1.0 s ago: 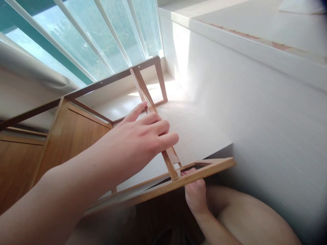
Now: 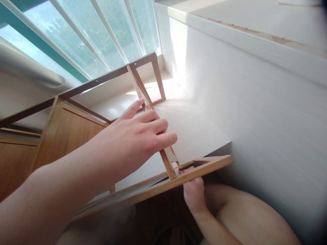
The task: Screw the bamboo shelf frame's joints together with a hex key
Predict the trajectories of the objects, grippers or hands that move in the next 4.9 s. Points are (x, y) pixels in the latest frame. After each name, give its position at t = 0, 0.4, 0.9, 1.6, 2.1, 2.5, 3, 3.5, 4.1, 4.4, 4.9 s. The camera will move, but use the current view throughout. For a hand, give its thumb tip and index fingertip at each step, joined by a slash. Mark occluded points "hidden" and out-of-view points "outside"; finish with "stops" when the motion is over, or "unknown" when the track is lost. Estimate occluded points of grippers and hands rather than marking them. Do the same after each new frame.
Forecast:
left hand: (156, 138)/(162, 146) (157, 137)/(163, 147) (156, 137)/(163, 146) (153, 139)/(161, 148) (151, 136)/(162, 148) (167, 150)/(164, 158) (192, 188)/(166, 166) (193, 191)/(162, 168) (190, 192)/(158, 175) (186, 190)/(156, 177) (184, 184)/(157, 173)

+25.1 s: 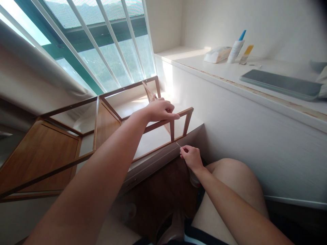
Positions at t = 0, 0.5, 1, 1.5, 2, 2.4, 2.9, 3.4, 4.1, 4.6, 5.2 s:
right hand: (181, 148)/(180, 152) (180, 150)/(179, 154) (179, 147)/(179, 150) (179, 148)/(182, 147) (179, 148)/(180, 148) (179, 149)/(179, 146) (177, 150)/(177, 145) (177, 148)/(180, 147) (180, 147)/(184, 145) (179, 148)/(178, 145) (178, 147)/(179, 146)

